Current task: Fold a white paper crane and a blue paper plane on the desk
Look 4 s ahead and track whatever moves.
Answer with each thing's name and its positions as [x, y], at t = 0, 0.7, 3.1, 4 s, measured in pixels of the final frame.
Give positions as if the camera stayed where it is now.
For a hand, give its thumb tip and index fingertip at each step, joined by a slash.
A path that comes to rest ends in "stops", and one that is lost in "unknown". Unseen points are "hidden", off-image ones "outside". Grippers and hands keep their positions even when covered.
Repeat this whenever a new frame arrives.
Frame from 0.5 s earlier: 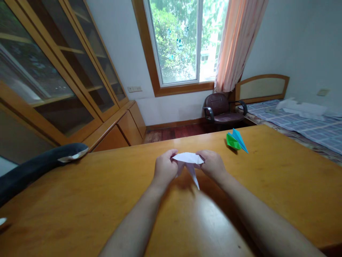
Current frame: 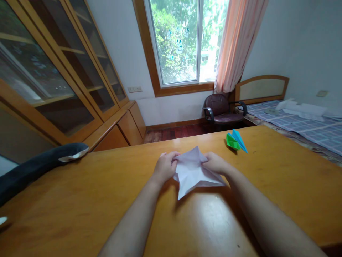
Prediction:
white creased origami paper: [192, 172] [197, 173] [189, 166] [191, 169]
left hand: [175, 161]/[181, 156] [187, 183]/[191, 167] [190, 166]/[191, 165] [200, 180]/[191, 162]
right hand: [204, 167]/[200, 169] [205, 167]/[200, 167] [194, 167]/[193, 167] [192, 163]/[190, 153]

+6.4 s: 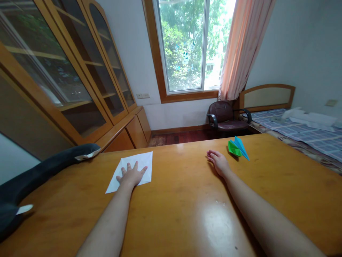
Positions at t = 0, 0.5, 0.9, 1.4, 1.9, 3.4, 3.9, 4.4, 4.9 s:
green origami paper boat: [234, 149] [231, 148] [209, 151] [191, 162] [195, 160] [192, 164] stops
left hand: [146, 166]/[137, 163] [143, 161]/[133, 157] [169, 153]/[165, 146] [189, 170]/[185, 155] [190, 168]/[188, 157] [190, 167]/[192, 160] [190, 166]/[193, 162] stops
right hand: [210, 153]/[208, 152] [230, 153]/[232, 147] [216, 155]/[216, 158] [198, 165]/[199, 167] [199, 161]/[204, 153] [194, 167]/[192, 158] [194, 168]/[188, 162] stops

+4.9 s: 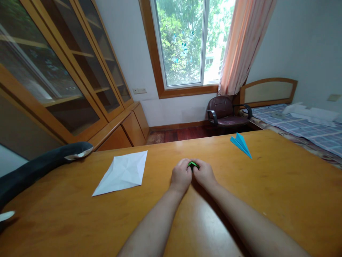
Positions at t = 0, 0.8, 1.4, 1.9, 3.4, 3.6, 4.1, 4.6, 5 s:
green origami paper boat: [192, 165] [191, 164] [190, 161] [191, 169] [194, 176] [193, 165] [191, 156] [191, 160] [194, 161]
left hand: [188, 168]/[194, 162] [192, 170]/[189, 157] [190, 165]/[190, 160] [192, 165]/[188, 164] [195, 171]/[192, 171] [193, 166]/[193, 168] [187, 160]/[188, 157] [183, 159]/[180, 157] [191, 164]/[188, 155]
right hand: [195, 168]/[188, 162] [194, 170]/[191, 158] [195, 166]/[190, 163] [193, 168]/[193, 169] [194, 169]/[195, 173] [195, 167]/[193, 170] [189, 174]/[182, 160] [198, 160]/[198, 159] [199, 159]/[202, 162]

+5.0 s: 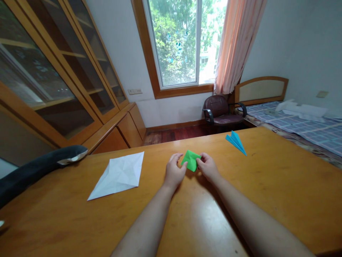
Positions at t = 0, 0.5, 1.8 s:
right hand: [195, 158]/[198, 160] [190, 165]/[185, 159] [197, 156]/[195, 160]

